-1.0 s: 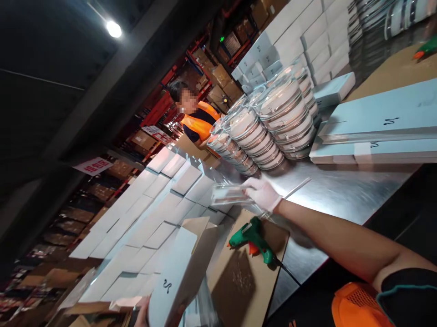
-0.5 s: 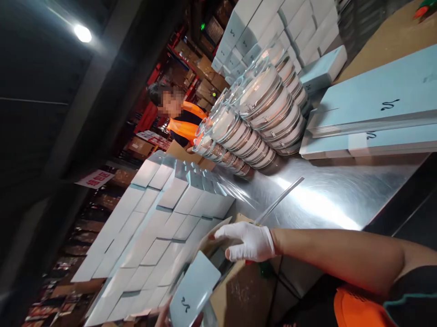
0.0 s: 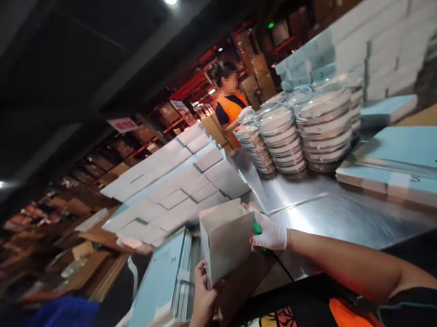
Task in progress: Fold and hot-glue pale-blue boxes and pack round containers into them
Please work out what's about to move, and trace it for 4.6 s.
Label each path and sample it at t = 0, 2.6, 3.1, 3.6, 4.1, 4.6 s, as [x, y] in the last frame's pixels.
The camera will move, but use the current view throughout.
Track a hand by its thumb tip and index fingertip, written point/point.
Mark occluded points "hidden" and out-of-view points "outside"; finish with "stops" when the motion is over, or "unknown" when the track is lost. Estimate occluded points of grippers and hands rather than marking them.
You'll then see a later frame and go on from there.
green hot glue gun: [257, 227] hidden hidden [241, 230] [222, 230] [222, 230]
pale-blue cardboard box: [227, 241] [176, 279] [170, 274] [175, 282] [186, 287] [185, 284]
left hand: [219, 274]/[208, 259] [168, 268]/[174, 255] [168, 275]/[174, 260] [160, 275]/[173, 258] [172, 289]/[175, 266] [167, 298]/[184, 272]

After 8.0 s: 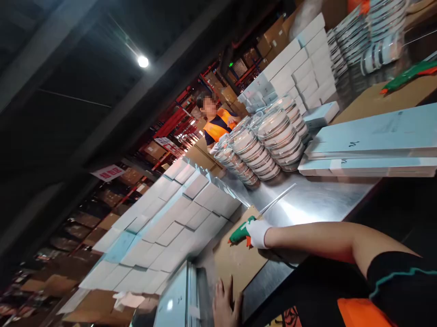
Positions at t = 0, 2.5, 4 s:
green hot glue gun: [243, 232] hidden [201, 265]
pale-blue cardboard box: hidden [206, 246] [188, 250]
left hand: [235, 292]/[229, 276] [191, 256]/[197, 254] [195, 269]/[171, 255]
right hand: [251, 239]/[250, 231] [211, 215]/[210, 210] [183, 247]/[195, 217]

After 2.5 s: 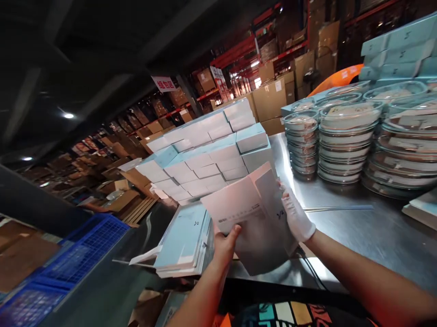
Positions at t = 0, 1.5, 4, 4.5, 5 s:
green hot glue gun: hidden [260, 251] hidden [278, 194] [283, 228]
pale-blue cardboard box: [251, 221] [237, 215] [225, 223] [226, 224] [241, 231]
left hand: [238, 223]/[234, 217] [233, 232]/[211, 200] [218, 214]/[218, 205] [212, 212]/[215, 203] [224, 218]/[230, 209]
right hand: [276, 198]/[267, 186] [255, 227]/[258, 190] unknown

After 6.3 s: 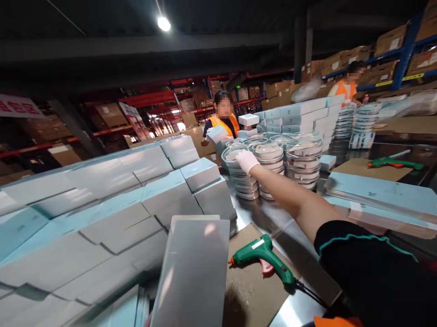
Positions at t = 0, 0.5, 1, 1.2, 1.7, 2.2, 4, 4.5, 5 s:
pale-blue cardboard box: hidden hidden [227, 283] [230, 282] [223, 298] [231, 300] [199, 313] [205, 312] [202, 307]
round clear-lidded container: [235, 155] [234, 158] [236, 165] [236, 165] [222, 297] [212, 302] hidden hidden hidden
right hand: [234, 165]/[236, 159] [232, 163]/[235, 156] [245, 171]/[242, 168] [240, 167]/[240, 167] [256, 232]/[252, 230] [265, 314]/[247, 258] unknown

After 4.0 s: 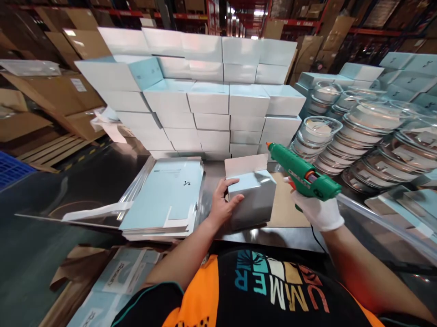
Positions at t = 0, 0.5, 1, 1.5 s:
left hand: [242, 194]/[238, 181] [252, 186]/[246, 178] [249, 189]/[242, 180] [243, 187]/[239, 181]

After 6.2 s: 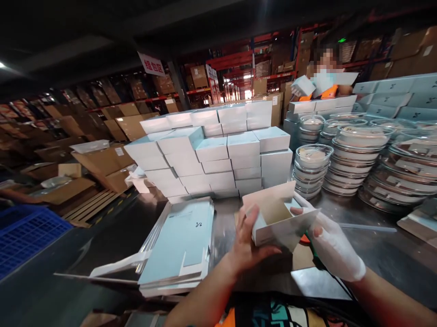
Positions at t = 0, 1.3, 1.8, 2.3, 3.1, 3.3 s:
green hot glue gun: [313, 245] [337, 227] [291, 221] [309, 224] [334, 215] [334, 215]
pale-blue cardboard box: [279, 220] [264, 232] [265, 226] [264, 238] [283, 238] [278, 238]
left hand: [279, 249]/[257, 209] [254, 220]/[247, 207] [264, 227]/[254, 211] [246, 218]/[240, 208] [261, 224]/[266, 219] [269, 236]/[273, 218]
right hand: [307, 220]/[288, 205] [304, 233]/[305, 228] [289, 232]/[294, 234] [312, 217]/[311, 226] [303, 233]/[294, 222] [284, 237]/[275, 228]

